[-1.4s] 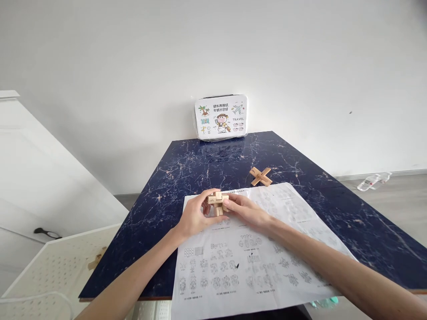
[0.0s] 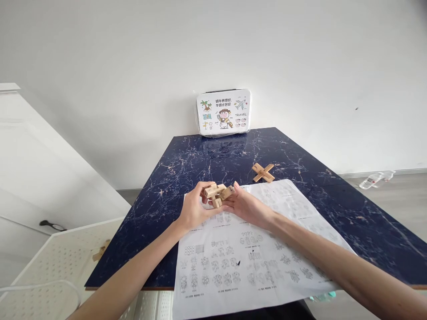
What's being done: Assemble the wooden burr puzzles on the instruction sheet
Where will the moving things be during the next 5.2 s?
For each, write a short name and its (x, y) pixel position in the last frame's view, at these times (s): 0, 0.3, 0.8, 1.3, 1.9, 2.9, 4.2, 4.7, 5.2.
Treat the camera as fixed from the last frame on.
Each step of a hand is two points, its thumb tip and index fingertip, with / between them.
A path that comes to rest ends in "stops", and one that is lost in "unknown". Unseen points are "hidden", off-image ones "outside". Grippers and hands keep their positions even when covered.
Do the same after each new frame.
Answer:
light wooden burr puzzle: (216, 196) (218, 199) (220, 198) (219, 202) (219, 196) (222, 201) (222, 186) (252, 183) (252, 183)
left hand: (227, 208)/(215, 187) (230, 212)/(220, 188) (230, 214)/(221, 189) (228, 219)/(222, 192) (230, 209)/(219, 187) (231, 212)/(225, 192) (224, 204)/(218, 178) (215, 192)/(215, 191) (214, 193)/(216, 192)
right hand: (232, 183)/(214, 195) (225, 190)/(214, 198) (222, 194)/(215, 202) (223, 196)/(219, 209) (233, 180)/(216, 193) (224, 194)/(218, 194) (230, 184)/(229, 202) (226, 193)/(227, 202) (219, 201)/(225, 210)

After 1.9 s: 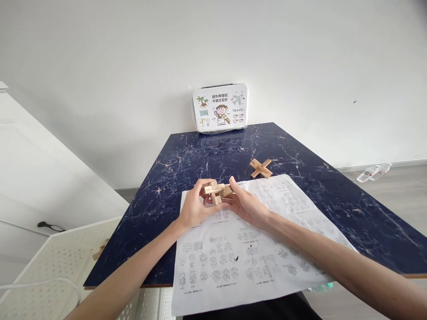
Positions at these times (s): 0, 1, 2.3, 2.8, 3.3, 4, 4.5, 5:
light wooden burr puzzle: (216, 193) (219, 198) (218, 183) (249, 180) stops
left hand: (227, 205)/(216, 184) (229, 209)/(222, 188) (221, 201)/(215, 175) (212, 189)/(212, 188) (211, 190)/(213, 189) (212, 201)/(216, 201) stops
right hand: (229, 177)/(213, 190) (221, 191)/(215, 191) (226, 181)/(226, 198) (223, 190)/(224, 198) (216, 198)/(223, 207) (216, 206)/(221, 212) (217, 211)/(219, 215) (217, 212)/(218, 217)

